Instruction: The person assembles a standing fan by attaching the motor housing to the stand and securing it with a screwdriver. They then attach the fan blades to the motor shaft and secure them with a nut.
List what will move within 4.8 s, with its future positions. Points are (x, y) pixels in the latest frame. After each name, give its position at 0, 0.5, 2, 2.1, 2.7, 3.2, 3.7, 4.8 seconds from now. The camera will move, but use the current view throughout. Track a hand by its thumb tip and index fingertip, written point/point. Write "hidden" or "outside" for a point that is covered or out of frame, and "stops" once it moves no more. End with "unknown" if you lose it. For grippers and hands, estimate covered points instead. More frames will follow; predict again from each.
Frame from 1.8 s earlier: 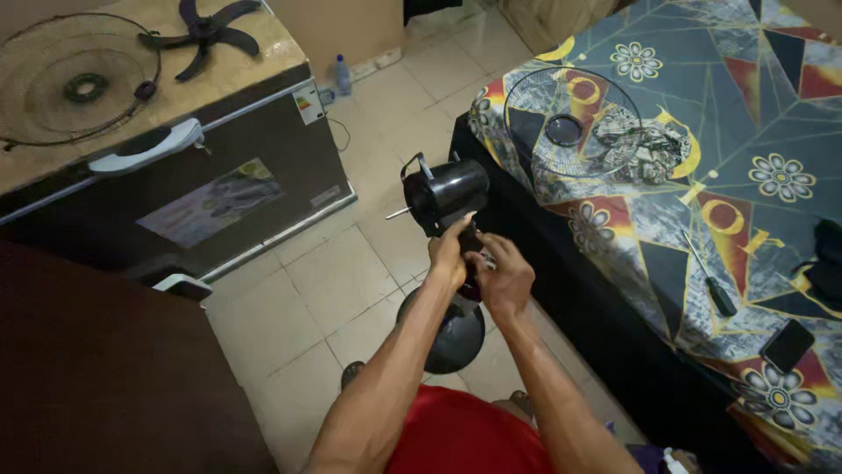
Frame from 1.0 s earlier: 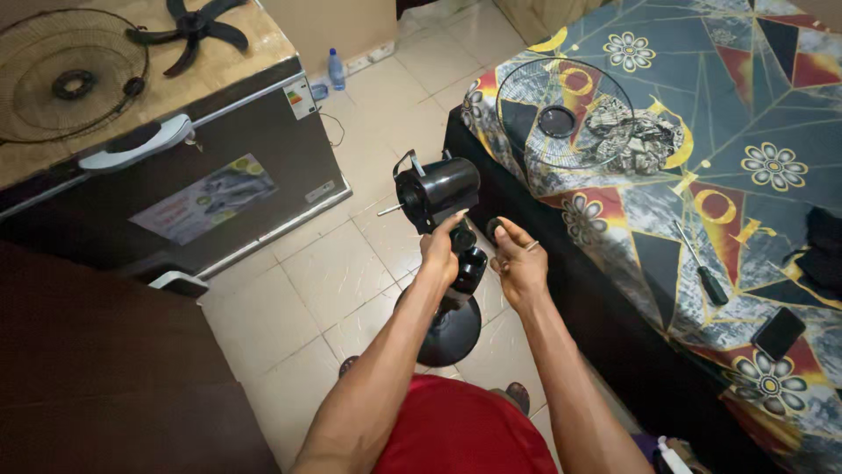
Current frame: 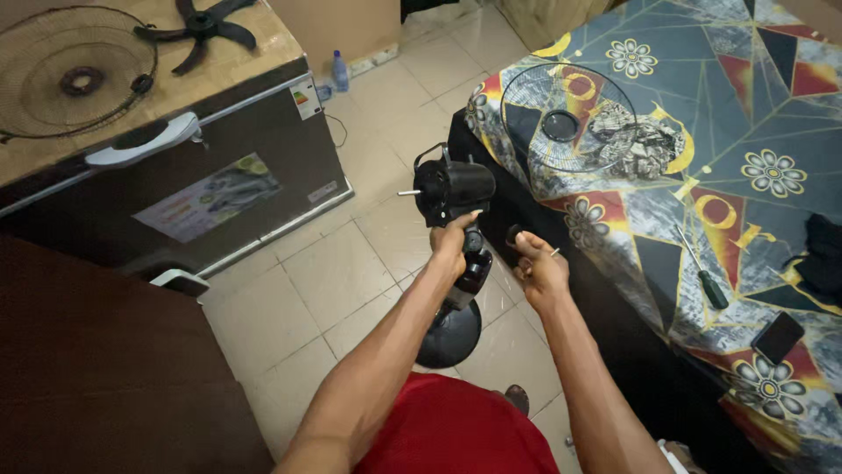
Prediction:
black standing fan (motor housing on stand): (455, 205) (461, 204) (487, 203) (485, 204) (498, 219) (494, 215) (499, 221) (498, 226)
black knob with metal bolt: (520, 240) (519, 237) (477, 246) (467, 245) (481, 253) (471, 254) (465, 252) (487, 276)
left hand: (475, 215)/(462, 211) (477, 213)/(469, 212) (497, 222)/(500, 224) (494, 225)/(500, 230) (504, 239)/(503, 237) (503, 234)/(501, 233) (506, 240)/(503, 246) (490, 248)/(494, 234)
right hand: (520, 237)/(519, 235) (506, 236)/(508, 228) (466, 238)/(477, 224) (458, 236)/(473, 224) (471, 249)/(486, 238) (470, 251)/(477, 228) (458, 241)/(473, 237) (463, 260)/(487, 262)

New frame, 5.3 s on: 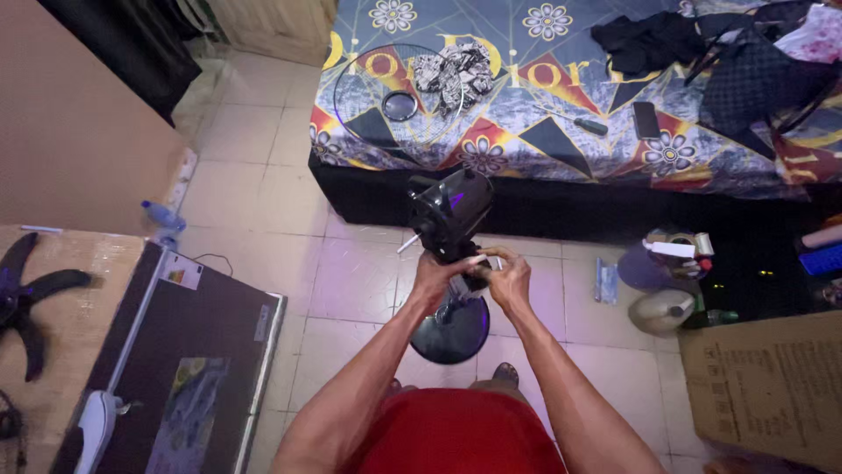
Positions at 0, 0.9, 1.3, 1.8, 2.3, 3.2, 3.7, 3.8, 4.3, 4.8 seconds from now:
black standing fan (motor housing on stand): (451, 230) (466, 233) (464, 234) (474, 246) (471, 238) (468, 230) (410, 195) (386, 195) (296, 229) (253, 252)
black knob with metal bolt: (492, 265) (494, 259) (492, 271) (498, 276) (511, 282) hidden hidden hidden hidden hidden
left hand: (474, 262)/(471, 253) (461, 257)/(456, 251) (476, 257)/(465, 248) (459, 259)/(457, 253) (446, 254)/(445, 253) (459, 253)/(453, 247) (424, 215)/(403, 201) (404, 210)/(392, 203) (334, 226)/(316, 217) (293, 241)/(278, 236)
right hand: (471, 270)/(481, 254) (474, 265)/(483, 255) (479, 272)/(483, 254) (486, 270)/(493, 259) (499, 282)/(500, 259) (471, 283)/(488, 229) (438, 246)/(441, 200) (425, 246)/(425, 199) (370, 265)/(369, 222) (336, 287)/(330, 242)

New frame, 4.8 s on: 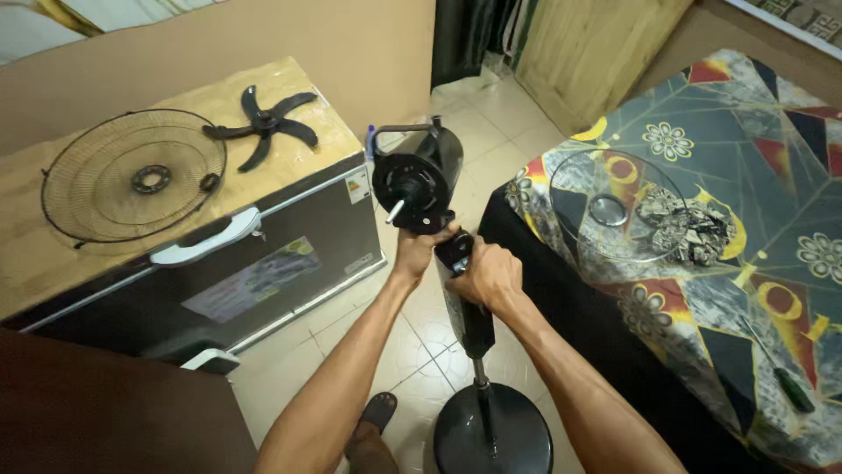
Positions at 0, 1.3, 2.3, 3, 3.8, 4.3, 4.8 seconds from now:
black standing fan (motor housing on stand): (425, 208) (413, 203) (323, 184) (329, 165) (373, 170) (392, 246) (369, 275)
left hand: (456, 226)/(450, 213) (427, 211)/(438, 225) (355, 193)/(374, 188) (365, 172)/(385, 173) (400, 181)/(410, 163) (434, 255)/(431, 240) (392, 296)/(401, 284)
right hand: (451, 284)/(476, 251) (418, 312)/(460, 263) (407, 294)/(439, 253) (423, 275)/(449, 226) (470, 260)/(470, 209) (491, 315)/(473, 263) (428, 333)/(421, 281)

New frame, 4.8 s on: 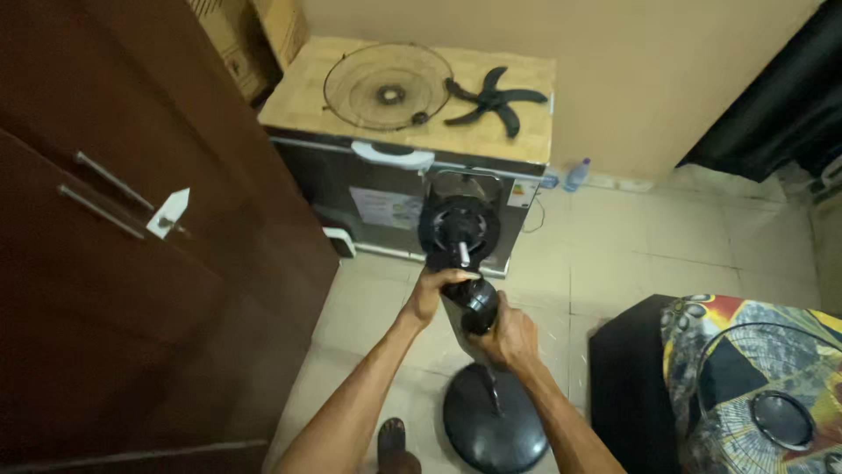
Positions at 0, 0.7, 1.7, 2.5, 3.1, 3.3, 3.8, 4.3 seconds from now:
black standing fan (motor housing on stand): (460, 248) (446, 274) (397, 216) (391, 204) (390, 205) (384, 210) (390, 212) (404, 233)
left hand: (459, 273)/(476, 273) (447, 293)/(451, 286) (405, 235)/(415, 218) (411, 221)/(412, 211) (402, 228)/(409, 216) (404, 230)/(413, 222) (412, 226)/(421, 214) (435, 247)/(439, 246)
right hand: (469, 332)/(500, 291) (454, 339)/(476, 313) (423, 289)/(453, 271) (407, 285)/(438, 264) (410, 281)/(435, 258) (411, 285)/(434, 262) (412, 287)/(437, 270) (420, 310)/(452, 270)

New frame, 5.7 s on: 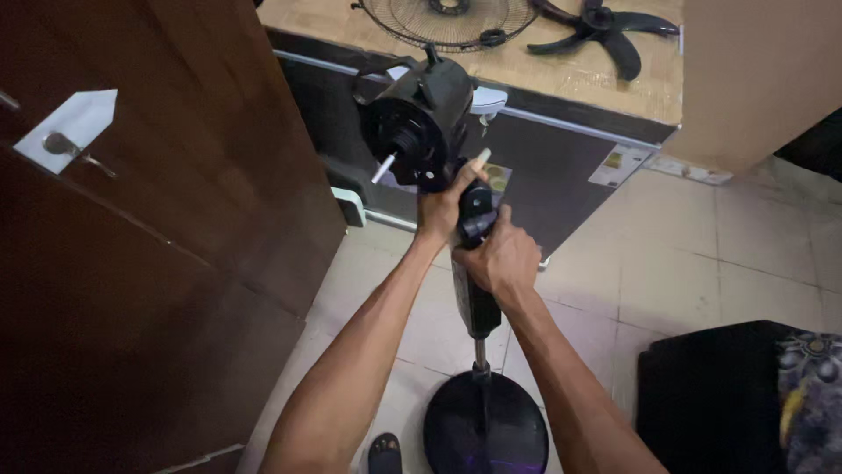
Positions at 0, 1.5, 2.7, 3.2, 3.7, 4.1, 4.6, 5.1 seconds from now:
black standing fan (motor housing on stand): (428, 151) (481, 171) (482, 205) (547, 309) (546, 339) (564, 346) (576, 419) (627, 467)
black knob with metal bolt: hidden hidden (535, 275) (594, 381) (638, 434) (629, 440) outside outside
left hand: (473, 169)/(483, 172) (496, 193)/(508, 192) (495, 227)/(503, 224) (573, 359)/(560, 337) (564, 385)/(556, 359) (573, 412)/(571, 385) outside/(577, 448) outside
right hand: (458, 253)/(500, 218) (482, 283)/(523, 242) (531, 281)/(535, 269) (604, 383)/(592, 377) (645, 428)/(626, 422) (634, 444)/(623, 434) outside/(622, 462) outside

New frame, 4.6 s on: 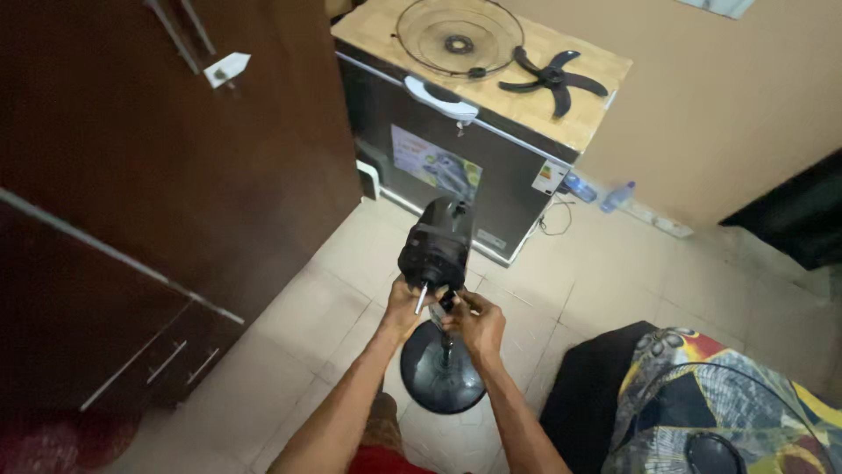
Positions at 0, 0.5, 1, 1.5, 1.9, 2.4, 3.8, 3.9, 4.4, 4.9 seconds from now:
black standing fan (motor housing on stand): (437, 261) (454, 286) (451, 276) (445, 279) (443, 283) (451, 291) (453, 297) (453, 296) (442, 292) (443, 295)
black knob with metal bolt: (460, 302) (482, 334) (467, 332) (462, 339) (459, 341) (460, 348) (464, 354) (463, 354) (455, 352) (451, 351)
left hand: (441, 296)/(435, 277) (483, 320)/(464, 313) (455, 309)/(447, 286) (450, 315)/(446, 290) (448, 321)/(442, 297) (453, 332)/(449, 315) (457, 340)/(457, 321) (458, 337)/(455, 320) (445, 333)/(447, 319) (442, 337)/(445, 322)
right hand: (457, 298)/(457, 293) (478, 330)/(476, 323) (461, 336)/(468, 324) (465, 335)/(455, 333) (465, 341)/(451, 348) (460, 348)/(459, 360) (461, 352)/(466, 362) (471, 343)/(452, 354) (463, 340)/(440, 346) (456, 347)/(440, 362)

